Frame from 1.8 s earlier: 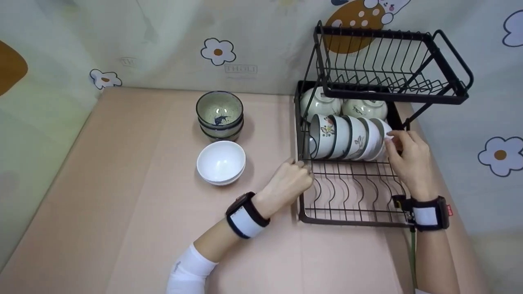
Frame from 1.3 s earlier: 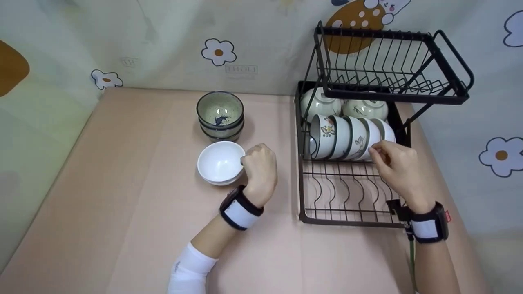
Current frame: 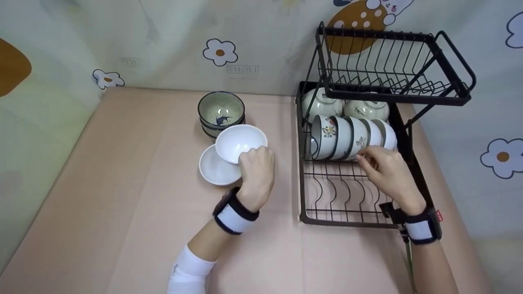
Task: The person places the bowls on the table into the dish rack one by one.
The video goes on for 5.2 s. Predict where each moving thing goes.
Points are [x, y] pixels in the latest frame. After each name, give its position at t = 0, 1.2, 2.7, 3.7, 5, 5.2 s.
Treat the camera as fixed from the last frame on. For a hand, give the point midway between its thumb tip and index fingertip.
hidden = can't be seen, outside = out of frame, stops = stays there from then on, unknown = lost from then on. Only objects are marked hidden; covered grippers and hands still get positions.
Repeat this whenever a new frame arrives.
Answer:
white bowl: [241, 144] [330, 148] [348, 151] [338, 178] [332, 184] [332, 187]
left hand: [261, 160] [314, 175] [289, 157] [250, 162] stops
right hand: [355, 160] [354, 147] [366, 146] [336, 172] stops

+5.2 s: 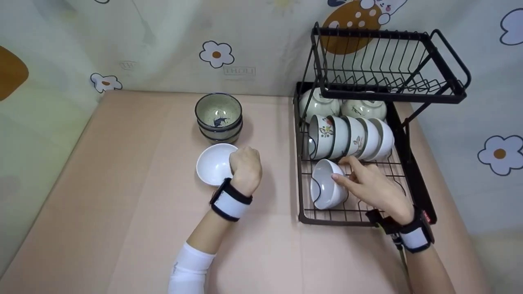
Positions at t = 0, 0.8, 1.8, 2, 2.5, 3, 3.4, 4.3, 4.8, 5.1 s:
white bowl: [217, 164] [242, 151] [323, 138] [329, 143] [334, 149] [353, 144] [368, 145] [354, 175] [350, 183] [349, 184]
left hand: [248, 162] [260, 161] [307, 164] [310, 168] [313, 171] [316, 163] [303, 169] [292, 177] stops
right hand: [332, 174] [346, 158] [353, 146] [353, 145] [352, 143] [371, 140] [386, 137] [352, 160] [345, 163] [342, 163]

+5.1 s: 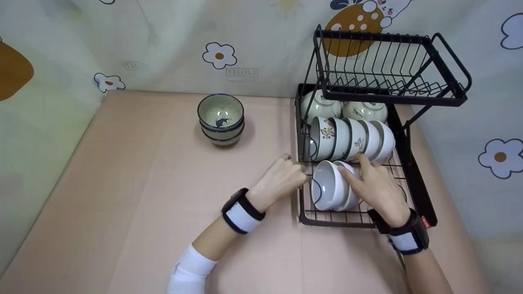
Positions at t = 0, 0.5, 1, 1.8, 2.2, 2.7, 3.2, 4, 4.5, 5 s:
green bowl with blue fish pattern: [221, 113] [221, 113] [221, 113] [220, 113] [220, 114] [222, 111] [243, 105] [311, 133] [340, 152] [342, 153]
left hand: [294, 177] [291, 171] [257, 131] [225, 134] [226, 129] [219, 126] [240, 124] [298, 155] [322, 174] [324, 176]
right hand: [343, 165] [347, 162] [355, 160] [355, 159] [356, 159] [356, 158] [358, 155] [361, 147] [359, 157] [360, 149]

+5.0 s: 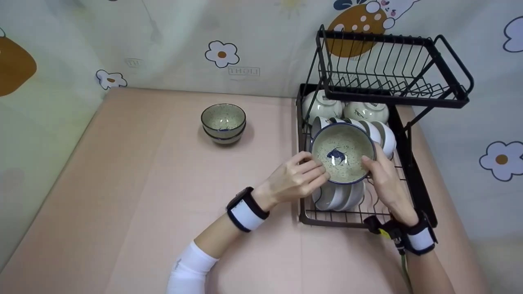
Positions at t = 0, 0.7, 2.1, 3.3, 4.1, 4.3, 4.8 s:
green bowl with blue fish pattern: [343, 153] [352, 150] [381, 167] [364, 184] [364, 186] stops
left hand: [325, 176] [330, 173] [298, 180] [299, 182] [298, 182] [298, 182] [303, 178]
right hand: [361, 149] [372, 140] [384, 151] [356, 166] [359, 171] [359, 170] [364, 165]

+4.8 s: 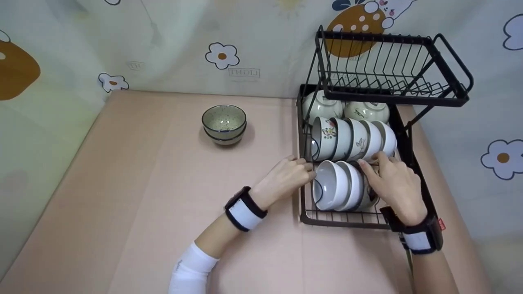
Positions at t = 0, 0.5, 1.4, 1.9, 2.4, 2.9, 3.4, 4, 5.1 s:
green bowl with blue fish pattern: [224, 122] [224, 122] [224, 120] [224, 119] [243, 108] [280, 117] [317, 138] [347, 160] [363, 161]
left hand: [303, 178] [287, 150] [226, 138] [225, 136] [242, 129] [272, 141] [303, 163] [327, 183] [341, 180]
right hand: [364, 164] [371, 168] [371, 167] [370, 168] [371, 165] [369, 159] [370, 151] [368, 152] [380, 144]

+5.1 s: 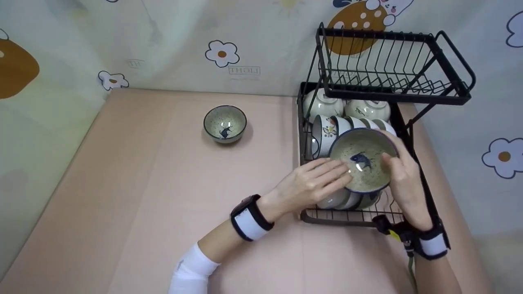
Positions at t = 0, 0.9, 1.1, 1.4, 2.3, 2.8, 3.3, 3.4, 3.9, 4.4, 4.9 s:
green bowl with blue fish pattern: [364, 160] [409, 152] [408, 155] [400, 166] [380, 180] [382, 183] [382, 185] [382, 185] [383, 190] stops
left hand: [341, 179] [298, 186] [298, 185] [297, 185] [298, 186] [297, 186] [297, 186] [298, 186] [301, 184] [264, 132] [235, 139]
right hand: [381, 143] [429, 135] [424, 136] [405, 145] [372, 158] [370, 161] [370, 163] [372, 163] [383, 163] [380, 163] [379, 165]

